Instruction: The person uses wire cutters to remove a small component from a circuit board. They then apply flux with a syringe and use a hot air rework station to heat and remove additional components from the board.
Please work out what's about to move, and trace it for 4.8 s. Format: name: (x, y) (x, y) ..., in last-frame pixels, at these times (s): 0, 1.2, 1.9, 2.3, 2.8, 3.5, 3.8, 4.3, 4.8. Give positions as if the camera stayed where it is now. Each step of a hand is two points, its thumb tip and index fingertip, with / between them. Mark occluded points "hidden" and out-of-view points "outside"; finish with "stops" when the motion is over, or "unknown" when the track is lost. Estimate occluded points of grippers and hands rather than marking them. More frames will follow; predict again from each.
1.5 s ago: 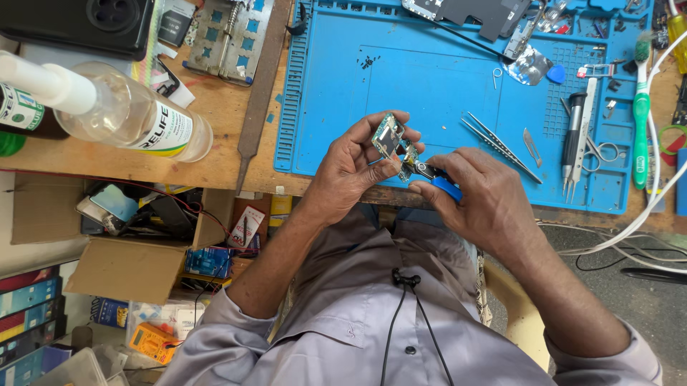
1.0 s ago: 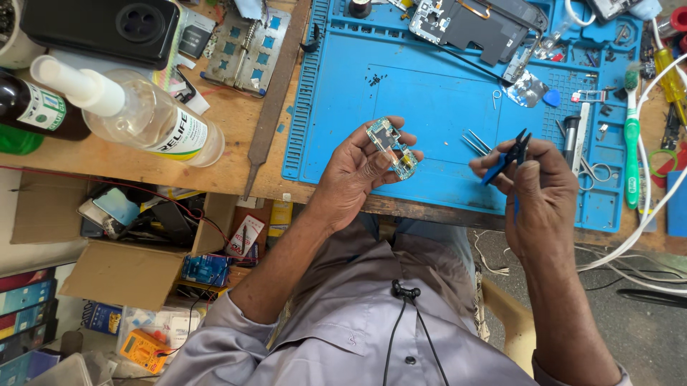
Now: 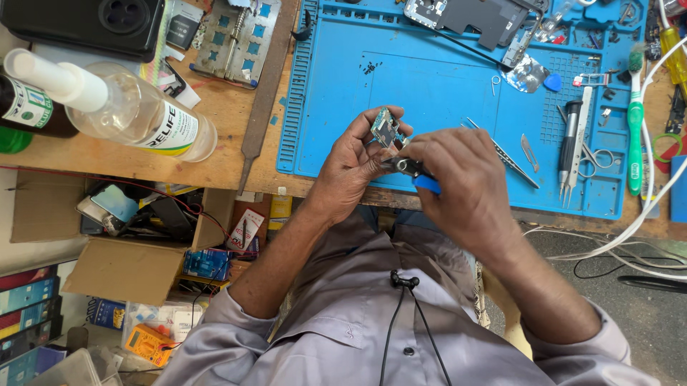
small green phone circuit board: (389, 133) (391, 140) (388, 137) (386, 137) (384, 138) (378, 140) stops
blue-handled wire cutters: (420, 177) (439, 153) (419, 192) (431, 177) (409, 197) (429, 162) (433, 146) stops
left hand: (396, 152)/(399, 111) (396, 166)/(401, 115) (392, 163)/(395, 111) (392, 159)/(393, 111) (387, 162)/(389, 112) (384, 160)/(385, 112) stops
right hand: (424, 177)/(410, 151) (413, 154)/(422, 143) (410, 181)/(411, 168) (415, 161)/(420, 147) (404, 174)/(404, 170) (401, 163)/(409, 149) (398, 155)/(407, 140) (394, 155)/(405, 143) (400, 152)/(412, 142)

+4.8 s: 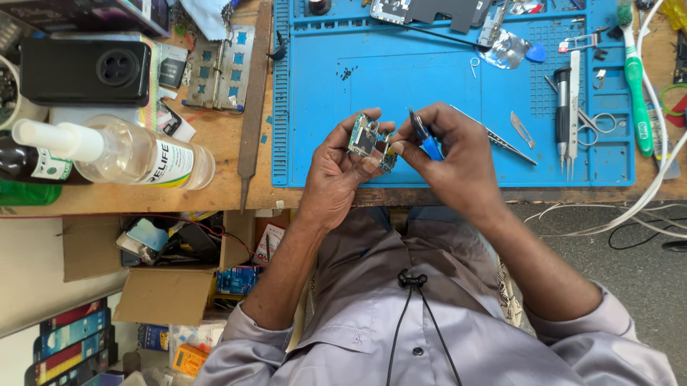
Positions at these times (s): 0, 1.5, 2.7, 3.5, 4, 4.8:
small green phone circuit board: (371, 143) (369, 137) (369, 134) (366, 130) (363, 132) (361, 135)
blue-handled wire cutters: (426, 139) (417, 175) (423, 160) (416, 166) (446, 167) (421, 156)
small yellow board component: (391, 154) hidden hidden hidden (382, 135) (382, 138)
left hand: (379, 157)/(376, 113) (377, 158)/(370, 112) (377, 151)/(369, 109) (372, 141)/(366, 109) (360, 142)/(360, 100) (375, 157)/(361, 103)
right hand: (399, 149)/(409, 138) (404, 157)/(404, 143) (393, 149)/(403, 140) (395, 157)/(400, 147) (428, 158)/(432, 143) (422, 157)/(398, 133)

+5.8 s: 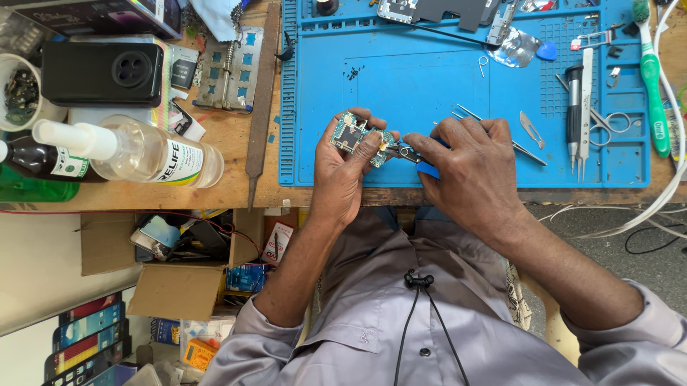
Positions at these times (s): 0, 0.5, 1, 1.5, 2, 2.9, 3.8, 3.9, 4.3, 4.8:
small green phone circuit board: (361, 138) (365, 137) (376, 133) (381, 133) (384, 134) stops
blue-handled wire cutters: (423, 161) (427, 160) (434, 159) (439, 160) (445, 161) (443, 161) (444, 160) (444, 161) (443, 160) (446, 164)
small yellow board component: (385, 142) (387, 137) (394, 139) (398, 136) (403, 138) (403, 143) (403, 142) (404, 142) (402, 141) (404, 147)
left hand: (375, 136)/(368, 116) (374, 133)/(373, 113) (383, 148)/(380, 112) (390, 150)/(383, 111) (399, 157)/(385, 114) (400, 163)/(389, 116) (396, 157)/(388, 114) (396, 156)/(390, 115) (393, 152)/(388, 115) (392, 159)/(393, 113)
right hand: (422, 173)/(407, 141) (423, 169)/(411, 139) (432, 166)/(417, 140) (431, 166)/(421, 140) (439, 168)/(429, 143) (423, 167)/(429, 153) (430, 168)/(425, 147) (432, 170)/(427, 150) (434, 166)/(427, 143) (429, 174)/(432, 161)

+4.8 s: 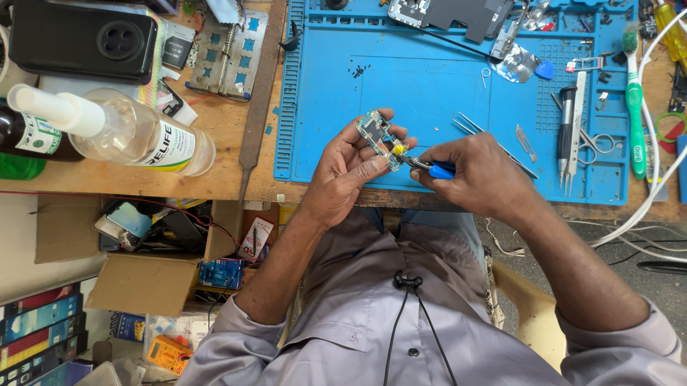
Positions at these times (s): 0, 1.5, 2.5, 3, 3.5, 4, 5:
blue-handled wire cutters: (436, 169) (434, 167) (434, 168) (433, 169) (465, 142) (490, 134) (490, 134)
left hand: (386, 161)/(389, 115) (394, 158)/(392, 115) (397, 159)/(396, 115) (399, 162)/(396, 116) (394, 151)/(395, 108) (399, 152)/(395, 112) (397, 157)/(396, 108)
right hand: (419, 178)/(422, 166) (423, 175)/(420, 154) (428, 175)/(422, 151) (416, 173)/(423, 163) (442, 154)/(463, 122) (413, 150)/(411, 138) (418, 153)/(415, 144)

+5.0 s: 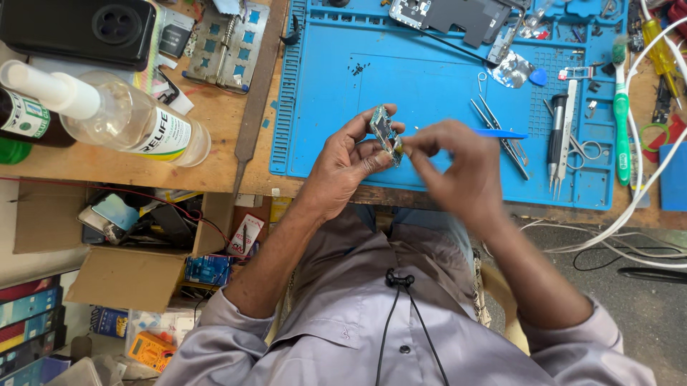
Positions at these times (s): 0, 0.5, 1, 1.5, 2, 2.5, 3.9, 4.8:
right hand: (412, 153)/(410, 144) (404, 161)/(401, 150) (403, 158)/(401, 146) (406, 155)/(405, 145) (396, 155)/(395, 143) (393, 151)/(393, 140) (399, 148)/(400, 138) (395, 147)/(401, 139)

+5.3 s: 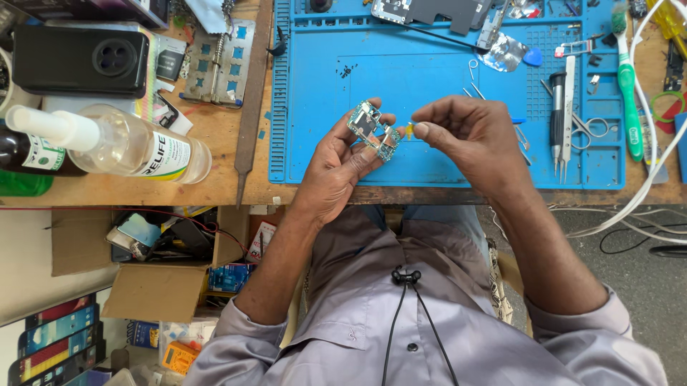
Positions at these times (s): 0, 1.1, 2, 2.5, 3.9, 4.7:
small green phone circuit board: (374, 131) (373, 142) (374, 143) (376, 145) (375, 143) (382, 147)
left hand: (376, 149)/(375, 105) (376, 140)/(371, 105) (380, 142)/(380, 121) (382, 144)/(381, 123) (382, 169)/(374, 115) (389, 171)/(373, 128)
right hand: (416, 131)/(414, 121) (401, 148)/(396, 114) (401, 147)/(396, 117) (397, 149)/(391, 118) (399, 146)/(392, 111) (412, 145)/(401, 110)

